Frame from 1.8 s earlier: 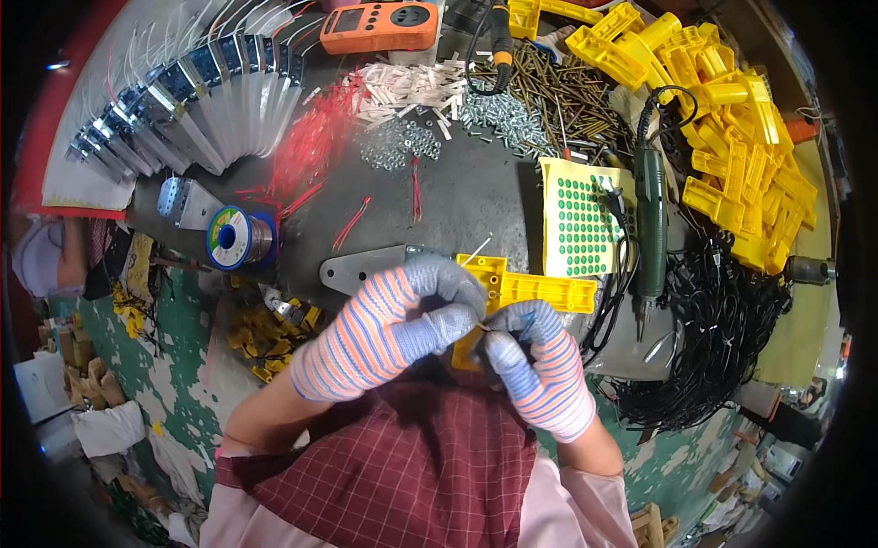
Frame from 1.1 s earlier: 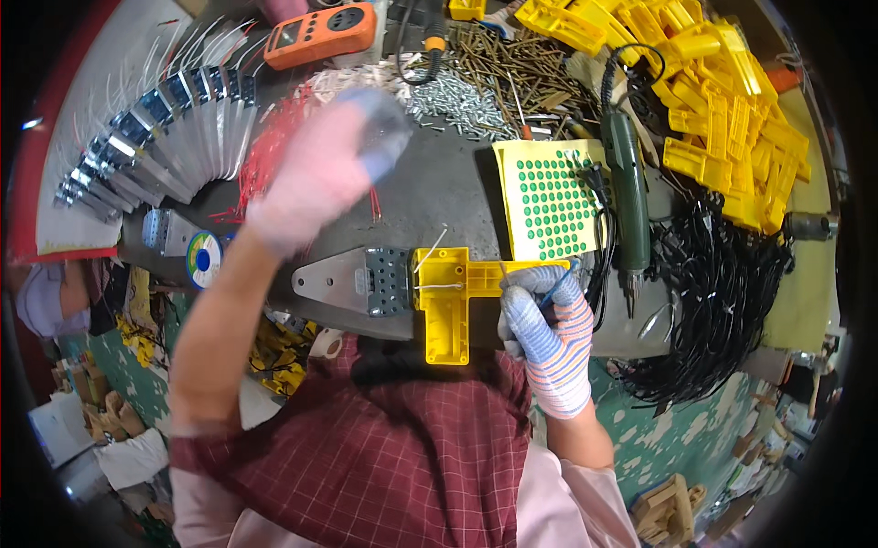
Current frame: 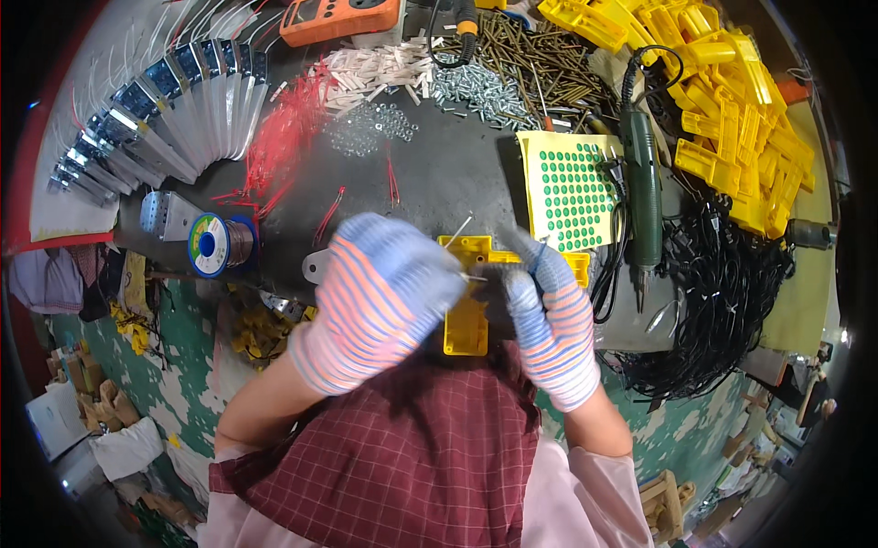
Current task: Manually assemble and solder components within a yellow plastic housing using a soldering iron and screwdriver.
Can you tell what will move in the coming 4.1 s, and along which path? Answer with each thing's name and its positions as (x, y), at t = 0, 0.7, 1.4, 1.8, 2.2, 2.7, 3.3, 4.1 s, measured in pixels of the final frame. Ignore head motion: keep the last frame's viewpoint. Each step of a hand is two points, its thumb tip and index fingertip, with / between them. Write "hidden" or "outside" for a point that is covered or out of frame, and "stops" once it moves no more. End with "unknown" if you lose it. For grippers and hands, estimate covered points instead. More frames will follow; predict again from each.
white insulating sleeve: (473, 278) (527, 306) hidden hidden hidden hidden hidden hidden
left hand: (451, 295)/(453, 290) (405, 111)/(396, 79) (457, 283)/(443, 268) (452, 287)/(436, 274) (448, 285)/(435, 270) (450, 284)/(434, 272) (448, 285)/(431, 272) (452, 290)/(449, 281)
right hand: (504, 279)/(504, 235) (542, 288)/(536, 280) (507, 296)/(522, 281) (495, 294)/(512, 283) (481, 303)/(490, 292) (490, 296)/(500, 281) (497, 291)/(501, 284) (489, 298)/(495, 283)

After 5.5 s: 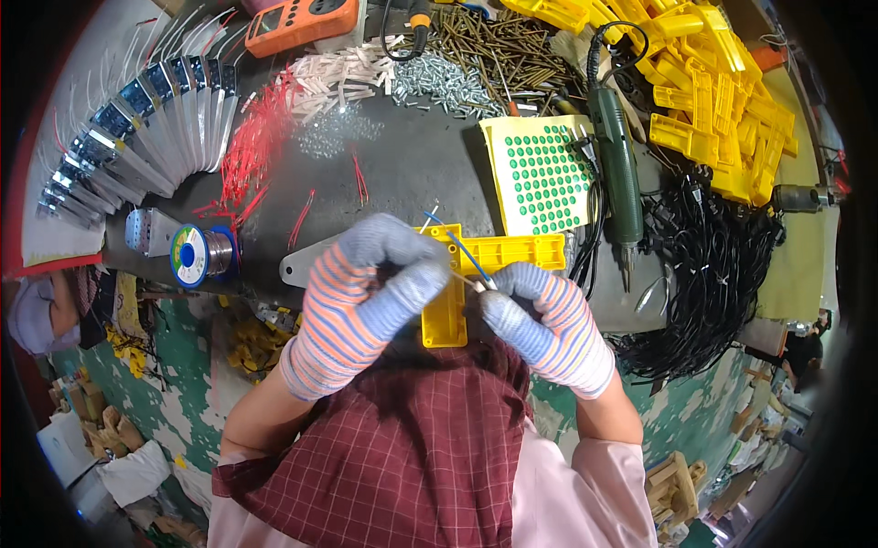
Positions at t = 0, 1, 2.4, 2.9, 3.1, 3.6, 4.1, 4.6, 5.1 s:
black power cord with blue and brown leads: (593, 244) (578, 222) (595, 246) (592, 246) (594, 244) (602, 241) (594, 219) (588, 240) (589, 241)
indicator lamp with red leads: (300, 219) (300, 219) (487, 221) (483, 276) (484, 284) (479, 294) (458, 311) (457, 195) (460, 243)
left hand: (426, 270)/(419, 254) (254, 265)/(244, 240) (460, 277)/(449, 258) (453, 281)/(443, 262) (456, 307)/(449, 289) (420, 249)/(417, 223) (415, 243)/(419, 237) (429, 253)/(424, 238) (438, 258)/(431, 244)
right hand: (476, 307)/(477, 300) (483, 285)/(474, 297) (481, 248)/(478, 246) (481, 293)/(485, 278) (500, 269)/(489, 255) (518, 272)/(516, 266) (495, 270)/(496, 257) (439, 251)/(454, 243) (468, 261)/(460, 235)

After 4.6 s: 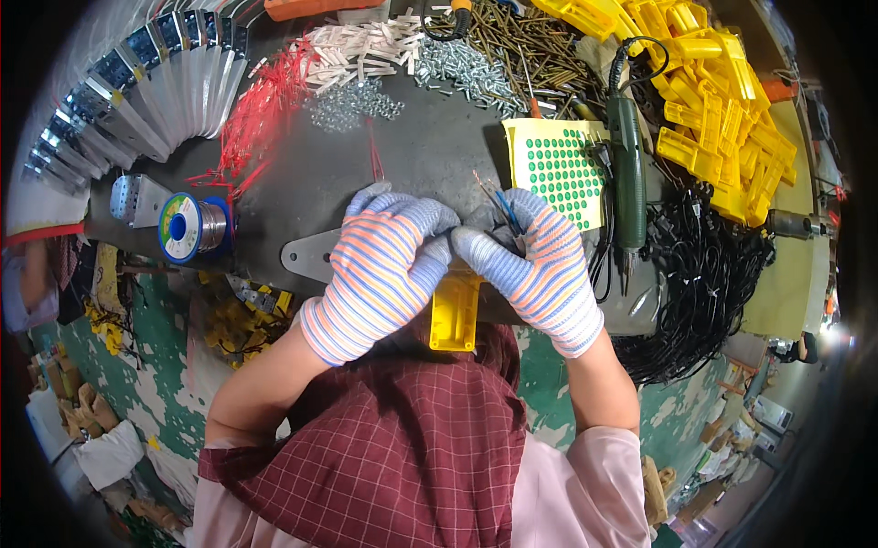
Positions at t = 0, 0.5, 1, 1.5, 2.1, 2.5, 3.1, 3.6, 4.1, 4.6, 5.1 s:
indicator lamp with red leads: (481, 186) (478, 236) (472, 212) (455, 236) hidden hidden hidden hidden hidden hidden (448, 217)
left hand: (443, 243)/(440, 227) (452, 248)/(446, 234) (435, 246)/(430, 231) (443, 249)/(440, 232) (447, 258)/(449, 235) (438, 252)/(438, 239) (447, 263)/(450, 245) (443, 249)/(445, 238) (451, 231)/(441, 223) (454, 288)/(462, 264) (440, 282)/(439, 264)
right hand: (460, 241)/(472, 234) (486, 254)/(480, 227) (492, 243)/(493, 231) (475, 250)/(467, 237) (472, 257)/(478, 245) (480, 266)/(473, 231) (480, 266)/(478, 242) (471, 255)/(479, 235) (490, 311)/(497, 272) (488, 290)/(492, 273) (473, 295)/(480, 283)

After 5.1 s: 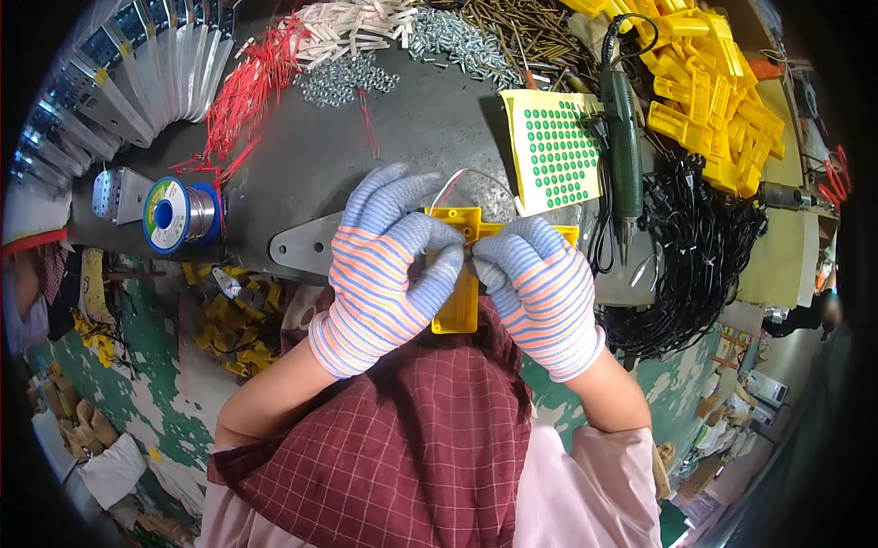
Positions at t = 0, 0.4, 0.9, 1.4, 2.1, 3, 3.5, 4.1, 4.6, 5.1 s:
black power cord with blue and brown leads: (604, 222) (596, 220) (595, 219) (596, 218) (597, 219) (600, 205) (602, 202) (603, 172) (605, 226) (617, 214)
left hand: (445, 256)/(443, 237) (449, 258)/(447, 234) (449, 266)/(442, 241) (454, 247)/(449, 233) (454, 244)/(451, 236) (451, 244)/(449, 222) (463, 258)/(463, 228) (457, 253)/(455, 226) (461, 252)/(457, 235) (460, 257)/(461, 243)
right hand: (479, 268)/(486, 255) (494, 250)/(503, 241) (484, 268)/(481, 243) (496, 261)/(501, 237) (481, 252)/(494, 225) (483, 234)/(481, 235) (498, 244)/(493, 234) (509, 245)/(512, 235) (534, 297)/(557, 269) (574, 249)/(583, 226)

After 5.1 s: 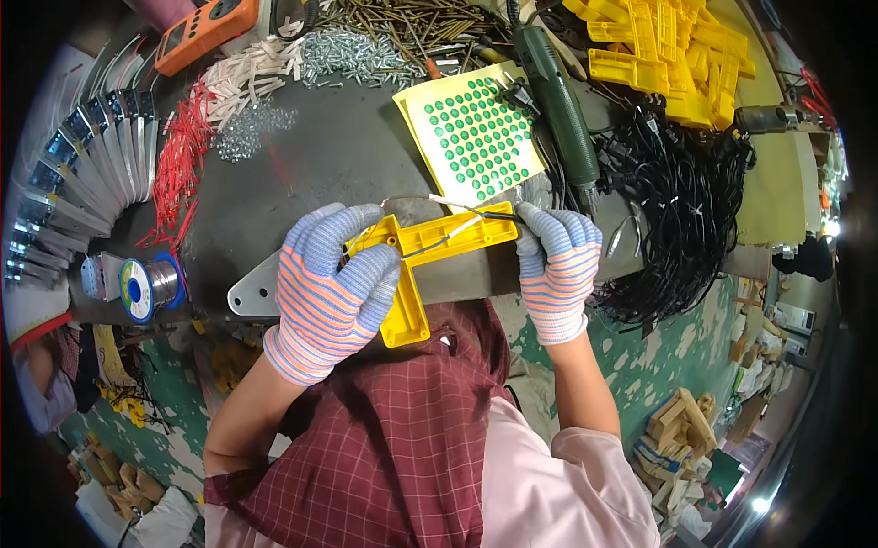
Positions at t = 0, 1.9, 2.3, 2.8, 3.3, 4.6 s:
black power cord with blue and brown leads: (556, 185) (553, 210) stops
black and orange soldering iron: hidden outside outside outside outside (553, 193)
strand of solder wire: hidden hidden hidden (264, 268) (287, 256) (255, 313)
left hand: (389, 272)/(382, 259) (99, 353)/(113, 320) (268, 366)/(275, 338) (251, 326)/(250, 313) (283, 274)/(274, 257) (369, 267)/(348, 251)
right hand: (523, 233)/(526, 207) (384, 404)/(394, 384) (351, 355)/(354, 339) (395, 110)/(377, 88) outside (558, 205)/(580, 144)

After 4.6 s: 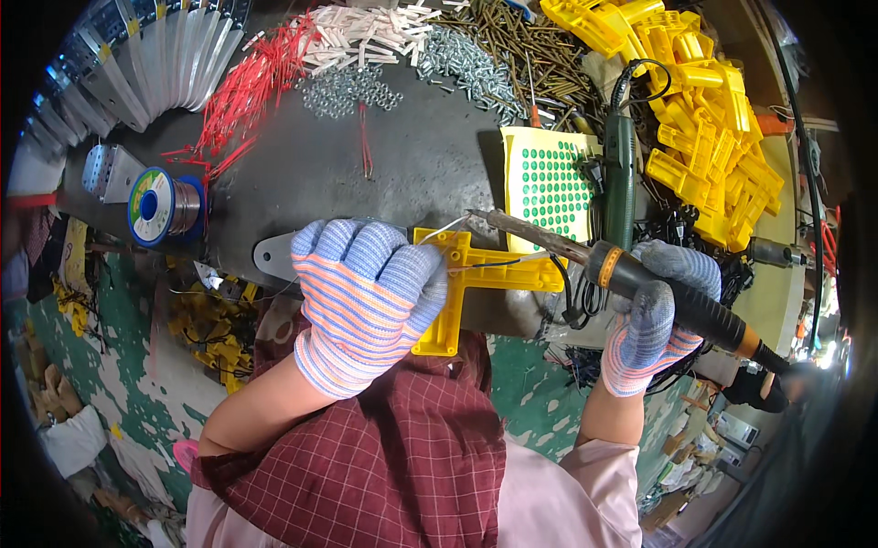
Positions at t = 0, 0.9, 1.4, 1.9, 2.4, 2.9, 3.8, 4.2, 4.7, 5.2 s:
black power cord with blue and brown leads: (587, 281) (587, 281) (587, 281) (587, 281) (587, 281) (587, 281) (587, 281) (587, 281) (601, 222) (599, 245)
white insulating sleeve: (537, 241) (537, 241) (537, 241) (537, 241) (537, 241) (537, 241) (537, 241) (537, 241) (522, 247) (509, 254)
black and orange soldering iron: (645, 285) (658, 295) (644, 341) (641, 347) (642, 346) (636, 354) outside outside stops
strand of solder wire: (295, 285) (295, 289) (449, 295) (457, 288) (455, 286) (456, 290) hidden hidden hidden hidden
left hand: (430, 279)/(425, 259) (431, 281)/(427, 264) (428, 326)/(427, 312) (432, 317)/(434, 303) (433, 316)/(432, 301) (430, 316)/(434, 303) (333, 343)/(339, 321) (284, 261)/(317, 253) (530, 281)/(514, 262) (471, 251)/(475, 237)
right hand: (644, 294)/(661, 250) (661, 305)/(677, 267) (635, 350)/(673, 308) (647, 356)/(661, 312) (633, 358)/(664, 311) (643, 359)/(659, 316) (505, 11)/outside (566, 258)/(571, 238) (545, 283)/(562, 272) (555, 302)/(545, 289)

